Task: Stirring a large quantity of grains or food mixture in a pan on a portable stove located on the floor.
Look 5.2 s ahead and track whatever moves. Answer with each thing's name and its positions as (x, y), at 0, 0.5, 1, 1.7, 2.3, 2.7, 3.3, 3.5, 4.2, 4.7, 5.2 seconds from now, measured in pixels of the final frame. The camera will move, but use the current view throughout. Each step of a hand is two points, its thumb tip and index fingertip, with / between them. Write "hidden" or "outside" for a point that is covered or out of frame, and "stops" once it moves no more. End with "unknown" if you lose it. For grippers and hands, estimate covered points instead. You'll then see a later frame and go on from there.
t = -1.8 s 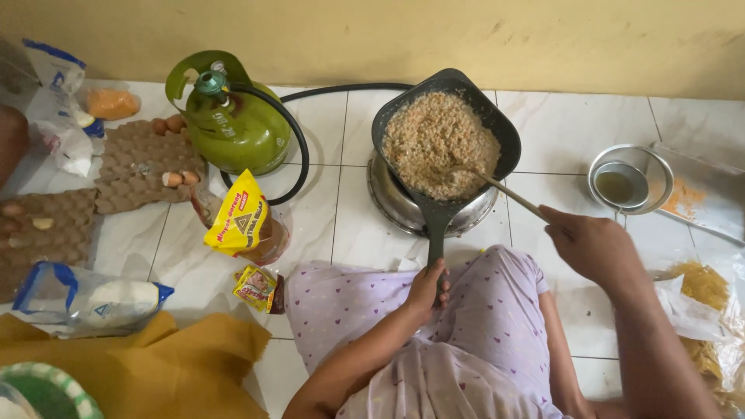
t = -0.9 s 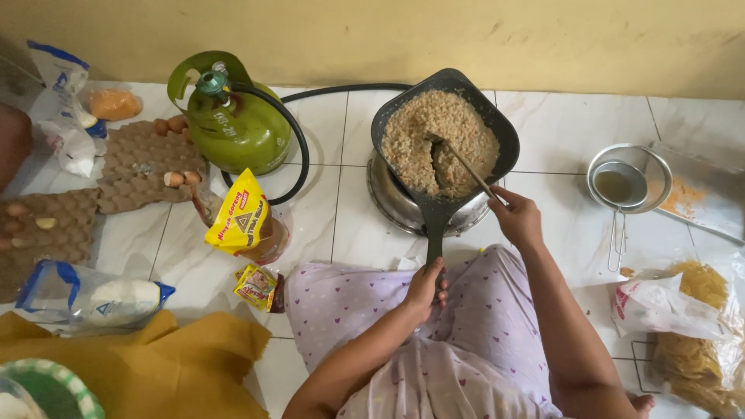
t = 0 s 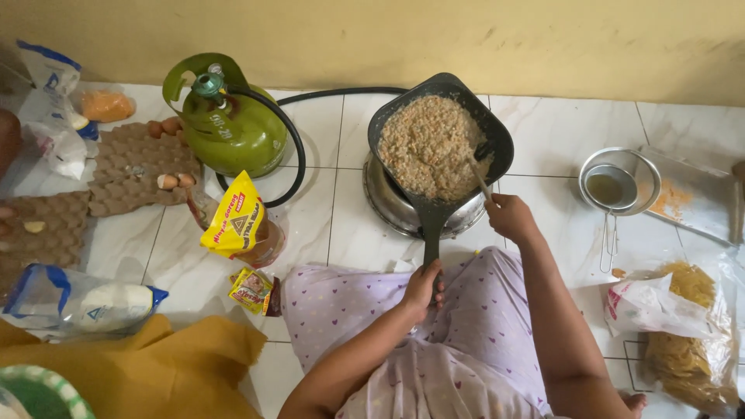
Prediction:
long-handled spatula: (478, 176) (456, 187) (491, 213) (486, 152) (496, 175) (457, 171) (509, 187) (486, 192) (506, 166) (465, 168) (460, 186)
right hand: (489, 204)/(492, 200) (500, 243)/(494, 220) (543, 257)/(530, 238) (532, 176)/(526, 163) (522, 206)/(520, 189) (468, 199)/(468, 183) (581, 234)/(565, 214) (527, 231)/(520, 213) (528, 215)/(531, 200) (478, 197)/(479, 192) (498, 243)/(497, 227)

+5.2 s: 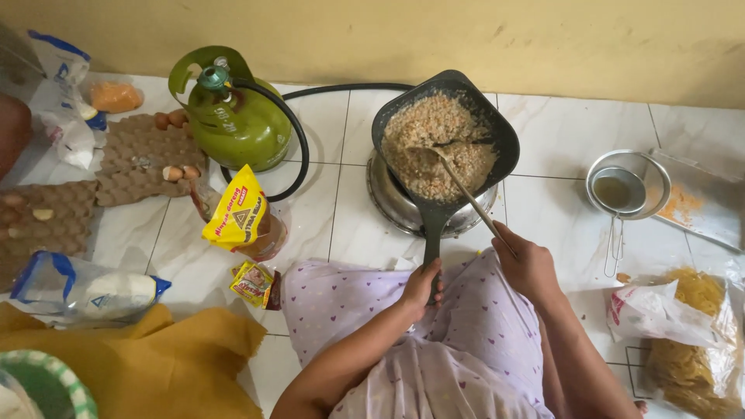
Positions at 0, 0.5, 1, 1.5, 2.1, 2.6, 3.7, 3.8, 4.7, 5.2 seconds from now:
long-handled spatula: (461, 185) (457, 201) (480, 165) (442, 174) (490, 207) (456, 172) (509, 207) (490, 202) (496, 175) (508, 163)
right hand: (498, 244)/(498, 227) (496, 246)/(494, 231) (502, 209)/(503, 198) (466, 216)/(466, 203) (537, 247)/(531, 230) (479, 209)/(482, 199) (565, 246)/(557, 228) (532, 241)/(526, 223) (527, 217)/(525, 207) (532, 213)/(536, 200)

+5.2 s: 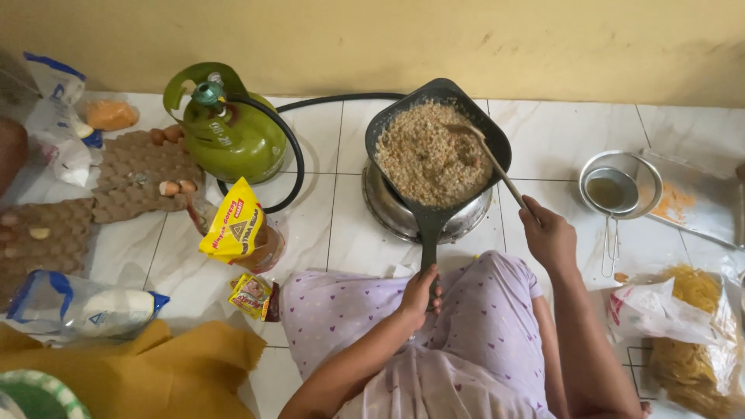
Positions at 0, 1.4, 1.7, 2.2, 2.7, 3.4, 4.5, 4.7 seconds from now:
long-handled spatula: (497, 166) (477, 209) (450, 194) (439, 176) (507, 174) (448, 182) (441, 169) (448, 184)
right hand: (523, 214)/(526, 201) (527, 244)/(519, 230) (469, 233)/(470, 215) (466, 209)/(459, 197) (545, 219)/(540, 202) (463, 213)/(465, 206) (458, 202)/(461, 191) (484, 225)/(480, 206)

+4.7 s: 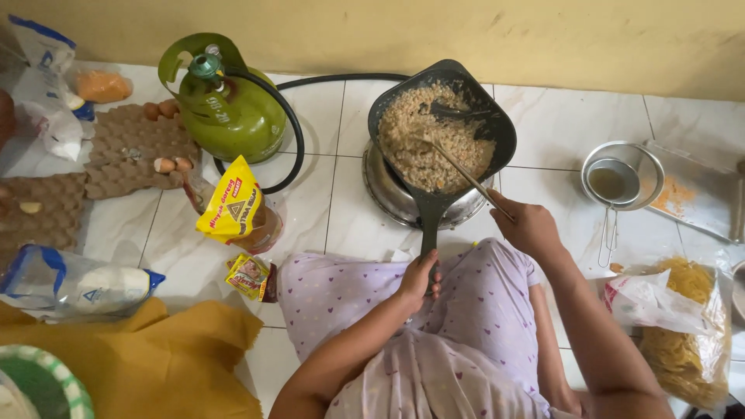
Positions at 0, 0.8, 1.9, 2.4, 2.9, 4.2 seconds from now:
long-handled spatula: (460, 170) (497, 189) (521, 148) (480, 179) (475, 181) (476, 159)
right hand: (495, 214)/(492, 194) (549, 220)/(539, 205) (542, 190)/(544, 181) (490, 205)/(495, 202) (518, 233)/(513, 213) (513, 196)/(511, 182)

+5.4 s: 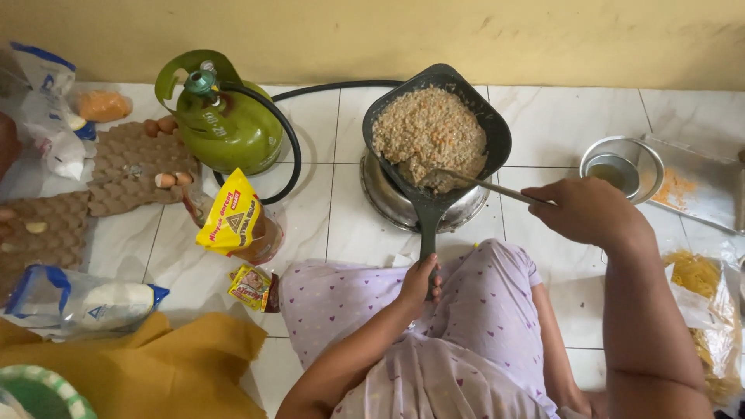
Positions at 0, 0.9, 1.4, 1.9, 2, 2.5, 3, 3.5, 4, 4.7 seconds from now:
long-handled spatula: (483, 184) (492, 179) (469, 175) (499, 176) (488, 177) (462, 164) (486, 168) (465, 180) (493, 148) (474, 126)
right hand: (538, 208)/(530, 200) (551, 187)/(545, 185) (504, 195)/(495, 190) (534, 198)/(527, 192) (520, 207)/(514, 199) (475, 198)/(478, 186) (521, 215)/(522, 201) (491, 233)/(489, 214) (510, 194)/(514, 185) (477, 165)/(480, 153)

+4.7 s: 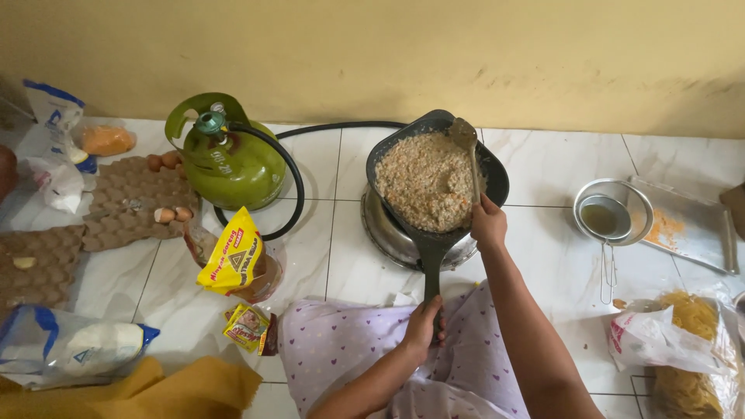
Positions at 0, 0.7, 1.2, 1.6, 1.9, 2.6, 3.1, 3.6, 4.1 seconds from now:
long-handled spatula: (474, 169) (453, 163) (429, 191) (449, 206) (488, 211) (451, 224) (483, 240) (450, 234) (433, 210)
right hand: (478, 207)/(480, 195) (465, 200)/(465, 189) (461, 229)/(455, 215) (506, 233)/(486, 215) (559, 233)/(540, 217) (489, 263)/(477, 241) (541, 268)/(531, 259) (487, 275)/(483, 261) (466, 259)/(463, 243)

